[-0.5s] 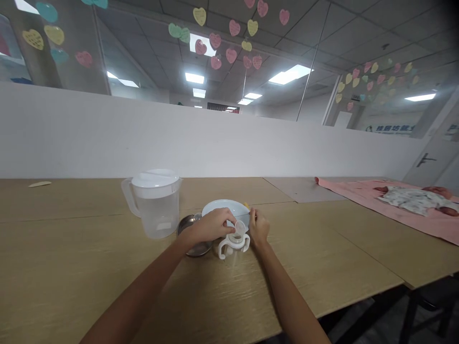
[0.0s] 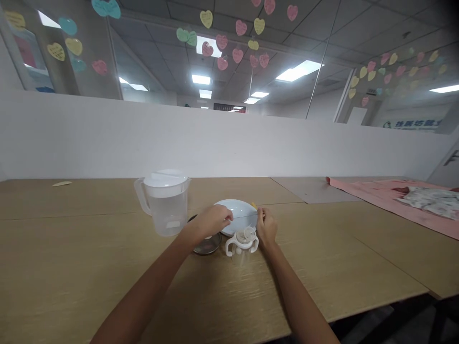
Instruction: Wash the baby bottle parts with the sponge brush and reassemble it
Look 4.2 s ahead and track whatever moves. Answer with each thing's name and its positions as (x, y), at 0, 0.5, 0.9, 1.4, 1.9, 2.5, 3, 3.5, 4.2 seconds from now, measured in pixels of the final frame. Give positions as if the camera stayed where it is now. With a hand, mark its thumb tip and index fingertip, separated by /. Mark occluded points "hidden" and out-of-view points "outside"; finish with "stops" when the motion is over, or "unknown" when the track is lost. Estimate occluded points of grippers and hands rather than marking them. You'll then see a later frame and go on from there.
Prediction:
silicone nipple with straw: (248, 233) (248, 233) hidden hidden hidden (266, 223) (244, 233) (245, 229) (245, 228)
white screw collar ring: hidden (204, 230) (249, 222) (252, 213) (250, 211) (267, 225) (245, 236) stops
clear dome bottle cap: hidden hidden hidden hidden (243, 203) (205, 223) stops
thin wire straw brush: (242, 217) (233, 218) stops
left hand: (227, 222)/(231, 225) (209, 225)/(207, 225) (243, 212)/(247, 214) (250, 211)/(249, 215) (242, 195)/(236, 199) (242, 252)/(238, 225) (240, 252)/(235, 229) (241, 253)/(239, 231) (240, 254)/(239, 232)
right hand: (261, 209)/(258, 212) (263, 209)/(260, 210) (262, 209)/(259, 212) (250, 211)/(246, 203) (240, 207)/(248, 195) (258, 224)/(267, 219) (242, 237)/(242, 228) (247, 235)/(247, 225) (246, 235)/(243, 227)

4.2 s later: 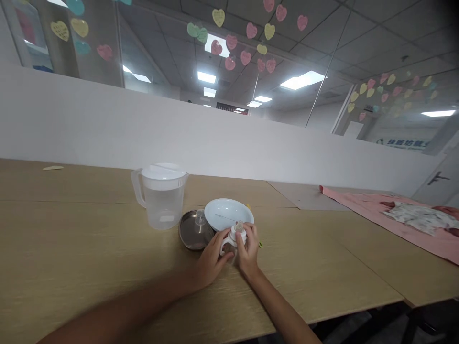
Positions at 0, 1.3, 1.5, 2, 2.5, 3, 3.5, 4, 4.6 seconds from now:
clear baby bottle with white handles: (231, 247) (233, 247) (233, 247) (231, 248) (231, 245) (232, 246) (233, 241) (235, 243) (238, 239)
clear dome bottle cap: (200, 220) (200, 220) (200, 220) (200, 220) (200, 220) (200, 220) (199, 214) (239, 225) (238, 229)
left hand: (232, 253)/(233, 231) (233, 252)/(233, 238) (234, 254)/(232, 233) (234, 253)/(232, 229) (234, 251)/(232, 228) (230, 250)/(232, 228) (202, 215)/(205, 207) (244, 228)/(247, 216) (239, 231)/(240, 217)
right hand: (239, 234)/(237, 226) (248, 232)/(243, 231) (245, 239)/(242, 237) (238, 236)/(238, 228) (240, 235)/(241, 226) (237, 235)/(240, 225) (230, 235)/(244, 220) (231, 236)/(248, 219) (233, 235)/(244, 218)

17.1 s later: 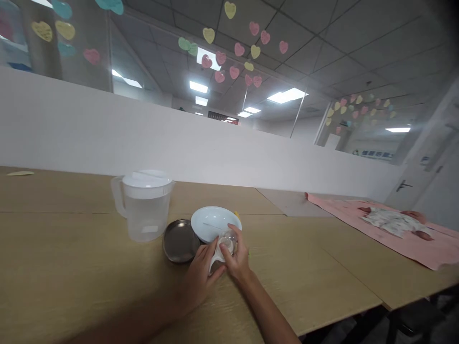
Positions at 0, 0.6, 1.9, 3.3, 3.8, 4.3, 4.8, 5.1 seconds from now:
silicone nipple with straw: (227, 244) (224, 244) (224, 242) (222, 245) (247, 204) (233, 212) (231, 220) (235, 214)
white screw collar ring: (226, 247) (223, 250) (223, 250) (222, 247) (246, 206) (232, 214) (230, 222) (235, 216)
clear dome bottle cap: (228, 241) (247, 228) (210, 228) stops
right hand: (220, 245)/(226, 227) (239, 233)/(249, 220) (216, 253)/(217, 246) (226, 247)/(221, 243) (255, 202)/(241, 207) (235, 211)/(232, 214) (232, 217)/(228, 213) (228, 221)/(233, 210)

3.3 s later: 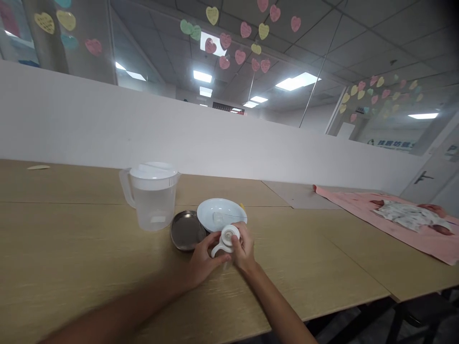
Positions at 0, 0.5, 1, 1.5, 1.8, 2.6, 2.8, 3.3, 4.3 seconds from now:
silicone nipple with straw: (229, 234) (254, 194) (239, 202) (237, 211) (242, 204) (234, 212) (236, 209) (234, 207) (214, 187)
white screw collar ring: (229, 236) (253, 197) (238, 204) (236, 212) (241, 206) (234, 213) (235, 211) (238, 209) (239, 206)
left hand: (231, 256)/(228, 234) (231, 257)/(229, 234) (229, 256)/(227, 234) (229, 257)/(229, 234) (230, 256)/(229, 234) (231, 261)/(230, 236) (232, 260)/(230, 235) (238, 211)/(238, 201) (215, 184)/(218, 192)
right hand: (234, 235)/(228, 232) (264, 193)/(249, 198) (243, 202)/(239, 205) (239, 208)/(236, 204) (236, 212)/(241, 200) (231, 210)/(229, 212) (232, 209)/(232, 209) (233, 212)/(236, 201) (236, 212)/(239, 201)

